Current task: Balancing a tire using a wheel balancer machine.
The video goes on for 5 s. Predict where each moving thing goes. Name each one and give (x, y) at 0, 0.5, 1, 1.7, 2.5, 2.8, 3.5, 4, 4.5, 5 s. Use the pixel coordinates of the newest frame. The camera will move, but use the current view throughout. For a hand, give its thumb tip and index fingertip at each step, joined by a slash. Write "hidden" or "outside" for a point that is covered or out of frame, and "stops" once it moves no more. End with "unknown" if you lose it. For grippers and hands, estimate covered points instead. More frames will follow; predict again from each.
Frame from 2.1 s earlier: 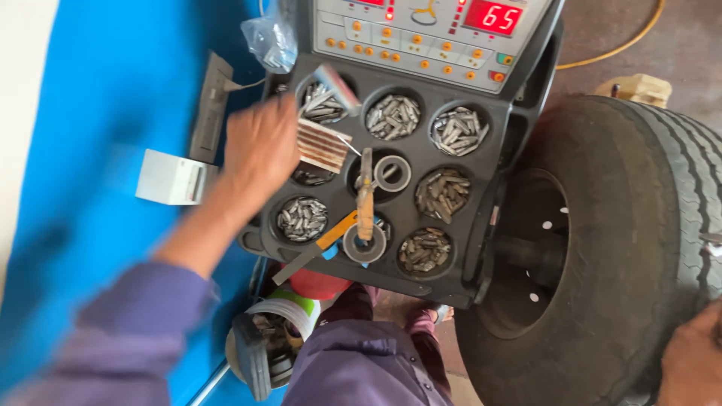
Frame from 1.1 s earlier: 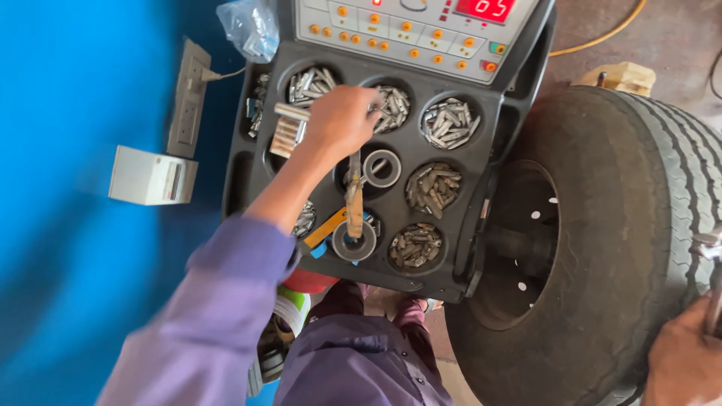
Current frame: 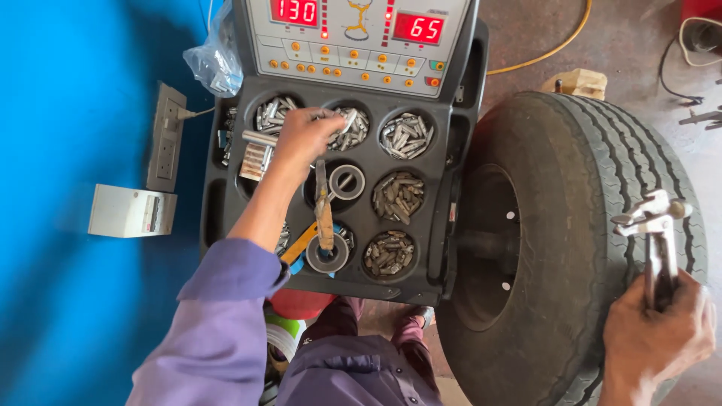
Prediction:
metal wheel weight pliers: (659, 242) (651, 252) (634, 264) (639, 270) (666, 333) outside (577, 371) (607, 331) (574, 294) (574, 293)
large tire on black steel rim: (564, 248) (562, 257) (559, 254) (559, 267) (517, 258) stops
shiny clip-on wheel weight: (347, 120) (431, 179) (499, 287) (558, 320) outside outside (689, 293) (669, 273) (679, 269) (676, 270)
shiny clip-on wheel weight: hidden (377, 179) (419, 266) (472, 290) (634, 258) hidden hidden hidden hidden hidden
left hand: (343, 123)/(343, 125) (415, 177)/(417, 159) (457, 256)/(459, 238) (511, 288)/(511, 277) (684, 289)/(676, 274) (702, 304)/(689, 290) (560, 266)/(549, 261) (551, 258)/(539, 261) (557, 254)/(548, 248) (553, 251)/(546, 245)
right hand: (652, 299)/(658, 296) (645, 304)/(660, 304) (638, 302)/(659, 308) (638, 305)/(662, 299) (640, 352)/(637, 344) outside (578, 389)/(565, 379) (615, 352)/(597, 334) (595, 325)/(570, 304) (589, 320)/(570, 302)

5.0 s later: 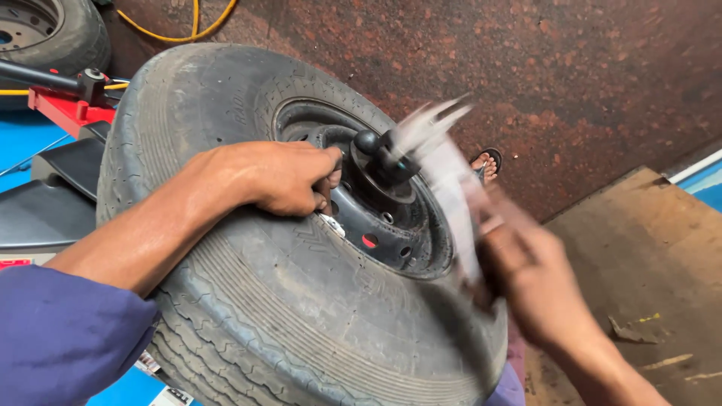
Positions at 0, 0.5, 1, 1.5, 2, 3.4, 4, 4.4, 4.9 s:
metal wheel weight pliers: (451, 186) (467, 169) (441, 182) (426, 198) (368, 238) (455, 182) (392, 241) (436, 193) (439, 188)
shiny clip-on wheel weight: hidden hidden hidden (328, 119) (328, 138) (339, 244) stops
left hand: (317, 203)/(323, 183) (323, 210)/(318, 189) (309, 189)/(319, 173) (325, 131)/(333, 120) (315, 142)/(315, 129) (332, 240)/(338, 233) (321, 230)/(323, 201) (329, 241)/(332, 230) (326, 227)/(322, 197)
right hand: (482, 232)/(464, 198) (491, 231)/(477, 199) (484, 233)/(475, 186) (482, 244)/(472, 213) (430, 278)/(408, 234) (486, 240)/(471, 202) (446, 277)/(425, 239) (480, 237)/(460, 202) (478, 231)/(459, 199)

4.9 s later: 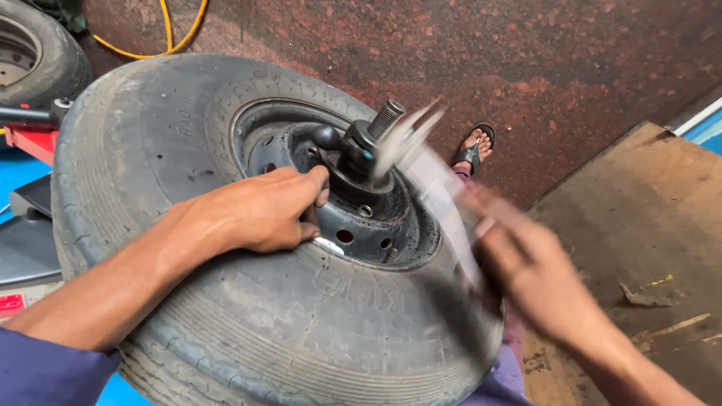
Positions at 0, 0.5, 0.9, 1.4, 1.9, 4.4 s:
metal wheel weight pliers: (434, 186) (448, 179) (382, 248) (522, 119) (389, 248) hidden
large tire on black steel rim: (280, 235) (280, 235) (280, 235) (280, 235) (280, 235) outside
left hand: (319, 230)/(315, 200) (313, 237)/(310, 212) (311, 238)/(308, 215) (312, 237)/(309, 215) (314, 241)/(308, 220) outside
right hand: (476, 230)/(456, 196) (476, 242)/(467, 206) (465, 268)/(451, 231) (503, 224)/(499, 186) (477, 263)/(461, 230) unknown

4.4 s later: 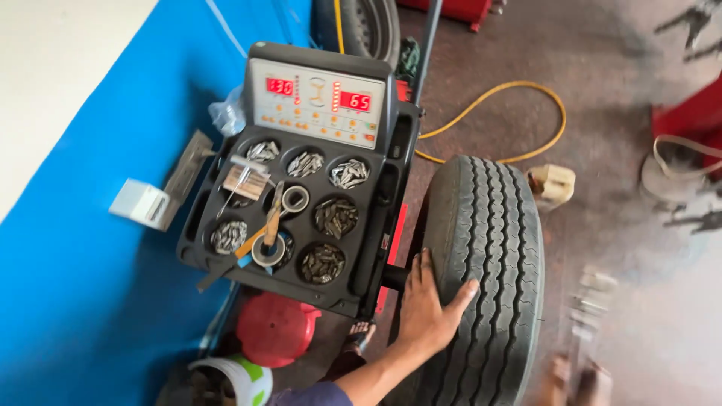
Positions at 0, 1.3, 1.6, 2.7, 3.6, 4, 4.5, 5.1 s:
metal wheel weight pliers: hidden (486, 302) (495, 313) (477, 273) (453, 243) (459, 249) (468, 253) (456, 253)
large tire on black steel rim: (474, 282) (461, 302) (452, 302) (453, 319) (459, 300) (445, 261) stops
left hand: (475, 287)/(418, 252) (473, 242)/(427, 222) (456, 290)/(413, 260) (459, 365)/(414, 316) (419, 339)/(400, 308) (348, 323)/(350, 315) (331, 270)/(326, 267) (320, 273)/(323, 273)

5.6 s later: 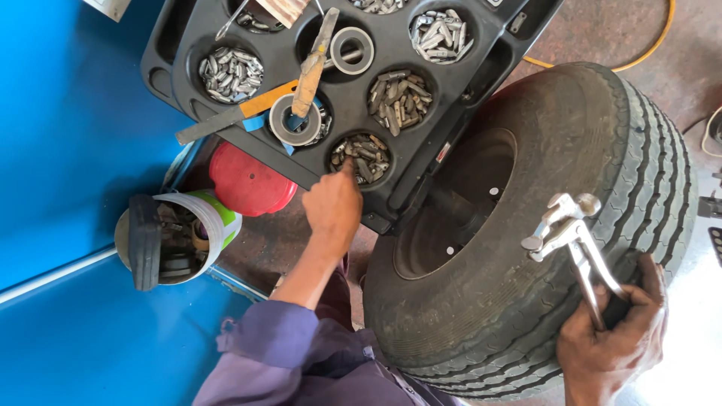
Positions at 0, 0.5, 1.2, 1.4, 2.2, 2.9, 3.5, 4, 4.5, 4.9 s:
metal wheel weight pliers: (580, 250) (578, 247) (577, 247) (574, 247) (568, 246) (567, 249) (572, 243) (573, 233) (573, 231) (561, 235)
dull grey wheel weight: hidden hidden hidden hidden hidden hidden (396, 174) (412, 192) (391, 207) (396, 247)
left hand: (350, 174)/(348, 162) (349, 168)/(344, 156) (355, 166)/(341, 158) (361, 164)/(354, 147) (360, 168)/(384, 154) (364, 172)/(377, 167) (371, 175)/(388, 160) (387, 205)/(402, 173) (403, 226)/(400, 196) (392, 243)/(399, 234)
right hand: (602, 292)/(617, 303) (597, 290)/(613, 299) (598, 288)/(612, 299) (595, 287)/(614, 296) (597, 288)/(612, 297) (597, 291)/(614, 297) (598, 286)/(615, 298) (600, 280)/(617, 290) (599, 281)/(622, 289) (596, 275)/(616, 287)

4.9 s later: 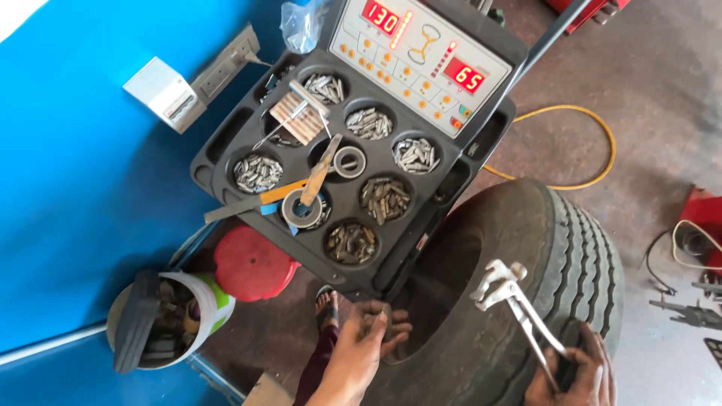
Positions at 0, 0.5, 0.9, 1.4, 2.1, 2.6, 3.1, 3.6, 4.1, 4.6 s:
metal wheel weight pliers: (521, 312) (528, 320) (535, 316) (547, 329) (543, 331) (570, 314) (465, 234) (407, 210) (420, 206) (445, 214)
dull grey wheel weight: (386, 319) (383, 303) (400, 306) (439, 286) (457, 278) (456, 275) (454, 276) (453, 276) (452, 276) (459, 275)
left hand: (383, 315)/(389, 308) (384, 311)/(386, 304) (391, 305)/(399, 304) (439, 292)/(437, 291) (452, 285)/(452, 282) (448, 285)/(453, 278) (447, 288)/(452, 280) (445, 290)/(434, 282) (446, 291)/(437, 283) (454, 281)/(455, 277)
right hand: (552, 348)/(570, 359) (556, 356)/(573, 360) (548, 354)/(562, 354) (532, 355)/(554, 341) (520, 352)/(543, 337) (556, 348)/(571, 345) (520, 267)/(503, 246) (451, 242)/(425, 230) (472, 248)/(446, 226) (478, 248)/(477, 229)

